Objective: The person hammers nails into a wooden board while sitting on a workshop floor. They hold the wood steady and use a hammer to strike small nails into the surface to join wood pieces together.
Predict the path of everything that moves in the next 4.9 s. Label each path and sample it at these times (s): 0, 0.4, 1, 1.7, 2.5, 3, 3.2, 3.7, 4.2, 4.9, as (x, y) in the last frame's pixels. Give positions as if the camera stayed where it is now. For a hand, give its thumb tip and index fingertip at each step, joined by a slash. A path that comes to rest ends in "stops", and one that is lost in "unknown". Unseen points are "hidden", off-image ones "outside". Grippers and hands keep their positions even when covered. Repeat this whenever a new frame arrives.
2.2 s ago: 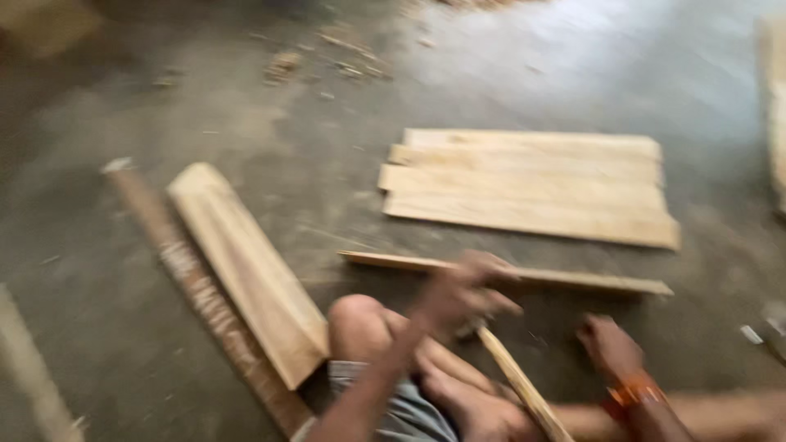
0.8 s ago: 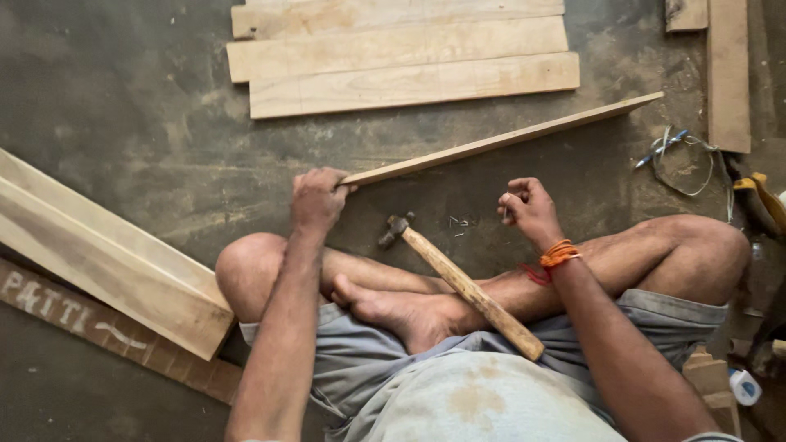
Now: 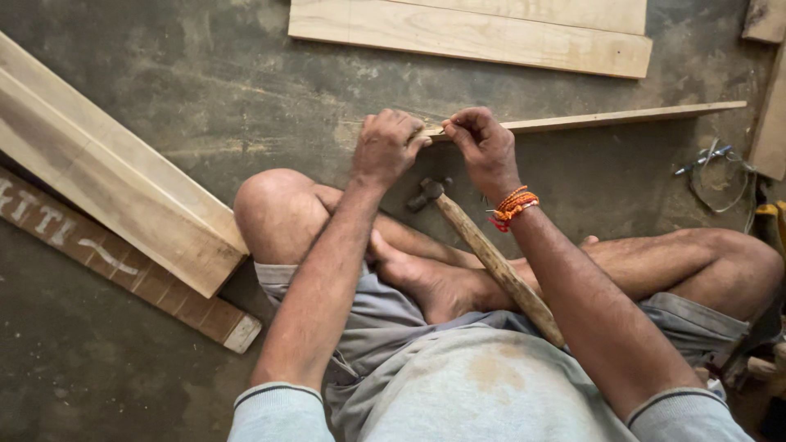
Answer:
long thin wooden board: (555, 124) (552, 125) (555, 125) (555, 129) (555, 127) (563, 125) (565, 126) (570, 131) (567, 132) (559, 129)
wooden-handled hammer: (494, 262) (494, 262) (494, 262) (494, 262) (494, 262) (491, 263) (520, 249) (545, 210) (517, 222) (487, 266)
longer metal nail: (441, 129) (436, 130) (437, 132) (441, 133) (436, 131) (429, 134) (428, 134) hidden hidden (421, 137)
right hand: (449, 127)/(456, 121) (449, 123)/(455, 120) (447, 125)/(455, 123) (451, 125)/(458, 123) (442, 138)/(447, 124) (461, 256)/(460, 233) (491, 243)/(504, 198) (502, 210)/(531, 137) (478, 210)/(487, 144) (455, 231)/(457, 208)

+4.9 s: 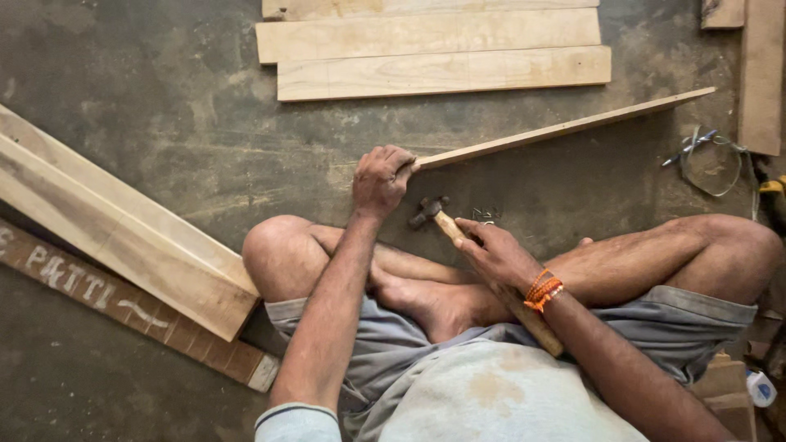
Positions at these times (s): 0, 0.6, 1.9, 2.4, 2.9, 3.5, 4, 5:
long thin wooden board: (540, 134) (535, 137) (524, 148) (518, 153) (513, 154) (510, 154) (513, 154) (531, 146)
left hand: (418, 165)/(413, 161) (403, 172)/(400, 165) (407, 181)/(402, 179) (408, 178)/(400, 171) (402, 177)/(393, 170) (400, 179)/(390, 170) (402, 177)/(393, 168) (410, 193)/(399, 172)
right hand: (459, 243)/(460, 221) (409, 170)/(408, 162) (531, 164)/(534, 143) (519, 176)/(541, 147) (512, 175)/(537, 148) (511, 179)/(535, 148) (514, 177)/(539, 145) (523, 165)/(531, 150)

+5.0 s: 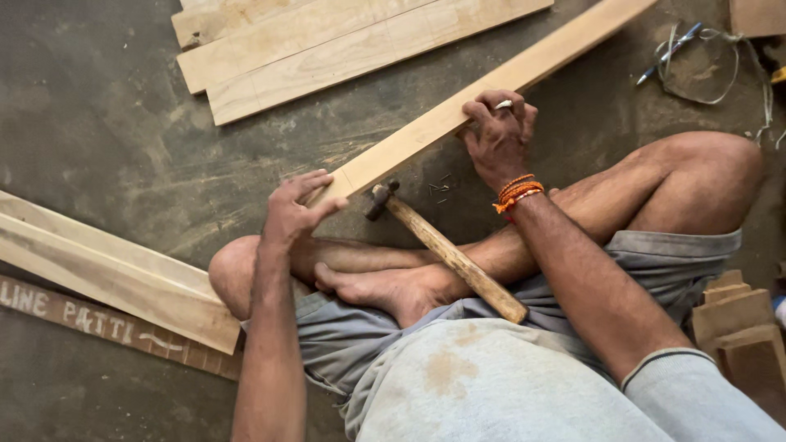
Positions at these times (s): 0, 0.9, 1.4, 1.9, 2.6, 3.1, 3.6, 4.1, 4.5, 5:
long thin wooden board: (461, 110) (465, 104) (449, 113) (439, 116) (431, 117) (422, 121) stops
small metal nail: hidden hidden hidden (431, 200) (380, 181) (342, 167) (343, 167) (344, 169) (343, 165) hidden
left hand: (339, 197)/(328, 176) (341, 177)/(332, 168) (344, 176)/(336, 169) (347, 176)/(338, 168) (352, 173)/(340, 165) (352, 169)/(338, 165) (353, 167)/(339, 164) (353, 169)/(339, 164) (348, 166)/(342, 163) (342, 167)/(338, 165)
right hand: (464, 131)/(465, 114) (432, 186)/(435, 182) (433, 188)/(442, 180) (434, 184)/(432, 173) (370, 169)/(370, 162) (348, 161)/(346, 156) (348, 160)/(346, 156) (349, 160)/(346, 156) (347, 160)/(342, 158) (350, 169)/(355, 150)

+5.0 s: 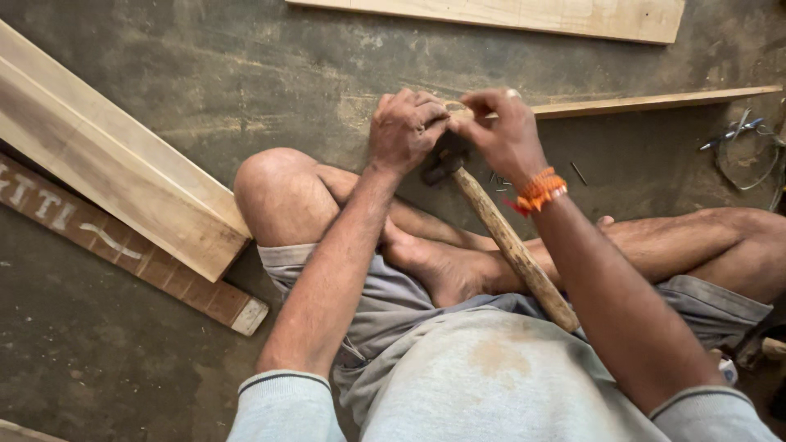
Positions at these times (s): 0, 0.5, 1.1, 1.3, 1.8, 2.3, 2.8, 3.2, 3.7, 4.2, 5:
wooden-handled hammer: (507, 243) (509, 236) (522, 190) (519, 194) (524, 193) (516, 195) (520, 272) (510, 258) stops
small metal nail: hidden hidden hidden hidden hidden hidden (449, 121) (447, 121) (465, 102) (458, 117) (449, 118)
right hand: (453, 125)/(464, 108) (489, 233)/(495, 208) (497, 195)/(519, 139) (492, 194)/(512, 137) (501, 196)/(526, 140) (491, 196)/(517, 140) (492, 237)/(481, 217) (450, 123)/(450, 102) (475, 104)/(474, 100) (461, 118)/(470, 101) (453, 119)/(461, 105)

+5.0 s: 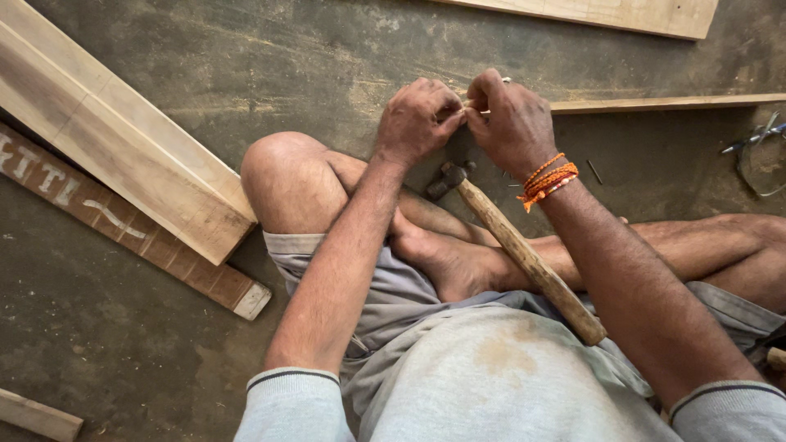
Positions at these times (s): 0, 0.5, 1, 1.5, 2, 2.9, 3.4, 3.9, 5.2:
wooden-handled hammer: (522, 257) (522, 257) (526, 248) (539, 191) (537, 198) (540, 243) (517, 260) stops
right hand: (469, 109)/(479, 94) (465, 110)/(484, 89) (497, 236)/(513, 215) (508, 190)/(529, 144) (504, 189)/(526, 146) (508, 220)/(504, 201) (471, 127)/(472, 114) (469, 119)/(471, 113) (461, 142)/(482, 136)

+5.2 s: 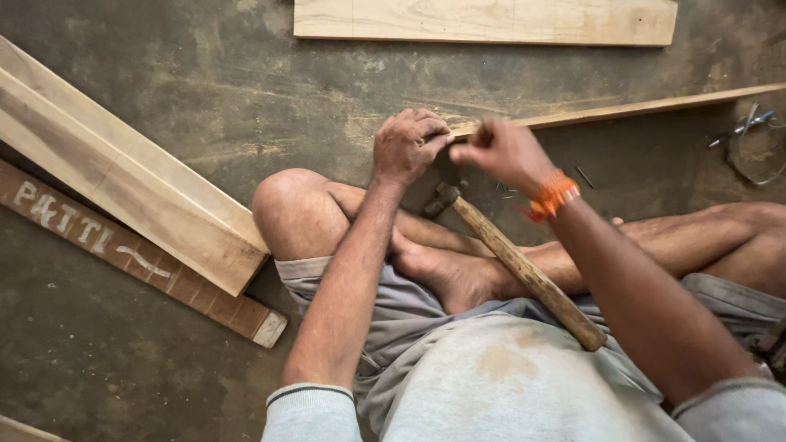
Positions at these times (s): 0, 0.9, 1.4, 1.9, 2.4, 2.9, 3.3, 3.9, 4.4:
long thin wooden board: (588, 115) (594, 120) (596, 119) (590, 118) (589, 118) (598, 119) (590, 121) (511, 123) (515, 127)
wooden-handled hammer: (519, 266) (523, 205) (521, 214) (537, 198) (530, 199) (519, 205) (520, 222) (507, 258) (507, 258)
left hand: (447, 135)/(446, 132) (450, 141)/(445, 133) (447, 142)/(445, 132) (444, 152)/(440, 130) (441, 144)/(437, 133) (438, 140)/(440, 129) (436, 141)/(437, 131) (364, 132)/(359, 116) (386, 140)/(373, 103)
right hand: (457, 158)/(478, 150) (496, 204)/(512, 161) (497, 204)/(511, 168) (510, 199)/(535, 147) (506, 196)/(528, 142) (493, 189)/(506, 144) (493, 203)/(505, 161) (522, 202)/(520, 197) (527, 193)/(527, 182)

